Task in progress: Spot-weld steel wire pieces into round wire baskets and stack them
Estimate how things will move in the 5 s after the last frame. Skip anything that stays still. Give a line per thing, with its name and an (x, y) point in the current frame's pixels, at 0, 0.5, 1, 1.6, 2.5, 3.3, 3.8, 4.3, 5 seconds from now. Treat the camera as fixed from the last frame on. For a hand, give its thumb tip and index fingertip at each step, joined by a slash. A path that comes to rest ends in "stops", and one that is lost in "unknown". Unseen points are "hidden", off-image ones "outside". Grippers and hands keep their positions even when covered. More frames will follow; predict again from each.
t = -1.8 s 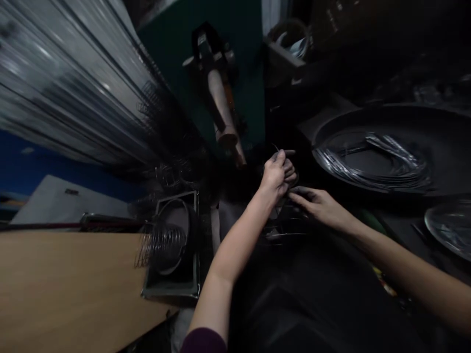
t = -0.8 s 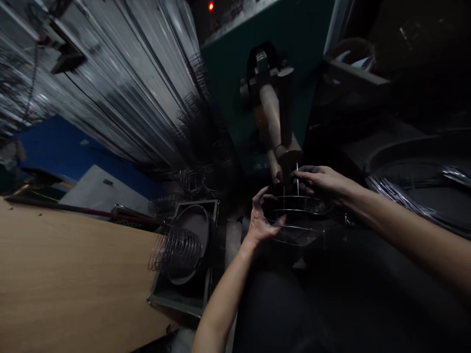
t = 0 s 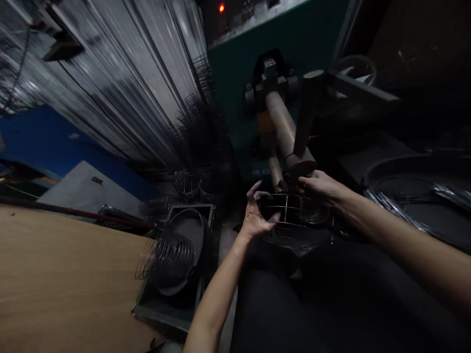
round wire basket: (293, 216) (298, 216) (287, 217) (287, 217) (287, 217) (289, 219) (284, 214) (289, 218) outside
curved steel wire piece: hidden hidden hidden outside (390, 200) (300, 192) (289, 187) (302, 181) hidden
right hand: (287, 178)/(292, 178) (285, 175)/(292, 176) (423, 207)/(443, 205) outside (399, 247)/(382, 238) (290, 169)/(289, 168) (283, 168)/(291, 170) (297, 159)/(299, 160) (395, 233)/(379, 230)

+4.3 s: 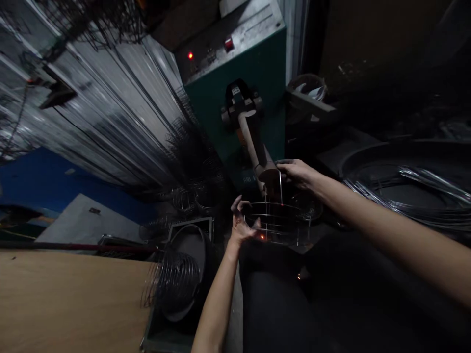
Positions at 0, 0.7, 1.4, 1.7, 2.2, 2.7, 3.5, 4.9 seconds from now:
round wire basket: (277, 220) (370, 338) (328, 282) (329, 286) (327, 289) (316, 280) (282, 215) (276, 211)
left hand: (259, 221)/(243, 199) (301, 297)/(324, 296) (296, 237)/(309, 241) (314, 247)/(315, 249) (312, 270)/(314, 271) (309, 299)/(299, 262) (277, 224)/(261, 208) (265, 215)/(247, 202)
right hand: (273, 166)/(274, 167) (357, 218)/(348, 217) (290, 205)/(279, 198) (322, 228)/(299, 212) (302, 267)/(296, 262) (295, 265)/(305, 269) (269, 188)/(277, 187) (264, 180)/(276, 179)

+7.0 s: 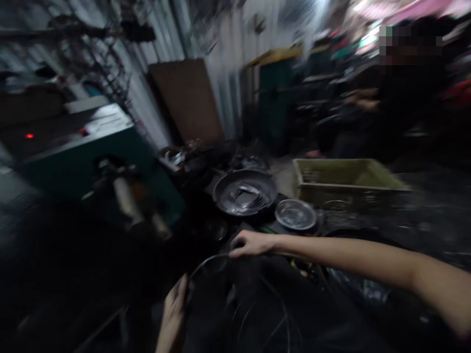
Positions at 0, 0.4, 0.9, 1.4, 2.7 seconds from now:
round wire basket: (254, 309) (246, 331) (250, 325) (244, 329) (220, 312)
left hand: (185, 275)/(190, 270) (184, 286)/(188, 266) (188, 267)/(194, 255) (179, 263)/(183, 255) (154, 255)/(159, 257)
right hand: (228, 254)/(234, 256) (214, 251)/(215, 248) (214, 247)/(210, 241) (205, 244)/(193, 242) (183, 236)/(177, 234)

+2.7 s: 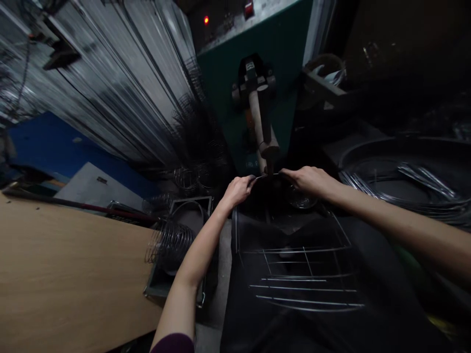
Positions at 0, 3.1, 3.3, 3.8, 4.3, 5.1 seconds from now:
round wire basket: (298, 265) (266, 201) (260, 201) (252, 200) stops
left hand: (257, 179)/(257, 183) (239, 197)/(243, 196) (234, 199)/(238, 199) (227, 197)/(234, 200) (224, 193)/(231, 194) (222, 189)/(228, 190)

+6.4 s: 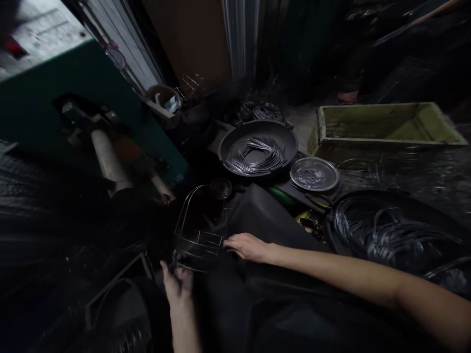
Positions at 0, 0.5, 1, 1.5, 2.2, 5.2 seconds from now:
round wire basket: (199, 240) (193, 229) (172, 238) (163, 249) (160, 253) outside
left hand: (163, 259)/(174, 253) (160, 249)/(169, 250) (143, 260)/(157, 251) (135, 275)/(154, 269) (127, 276)/(148, 263) outside/(103, 351)
right hand: (228, 251)/(223, 249) (315, 173)/(322, 169) unknown

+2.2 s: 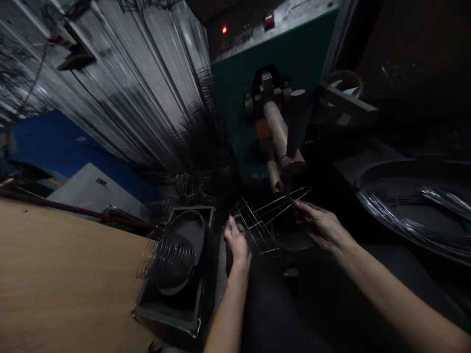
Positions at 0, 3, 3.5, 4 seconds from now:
round wire basket: (259, 222) (181, 253) (140, 266) hidden
left hand: (230, 216)/(238, 218) (190, 245)/(188, 241) (120, 251)/(128, 253) (206, 238)/(216, 245)

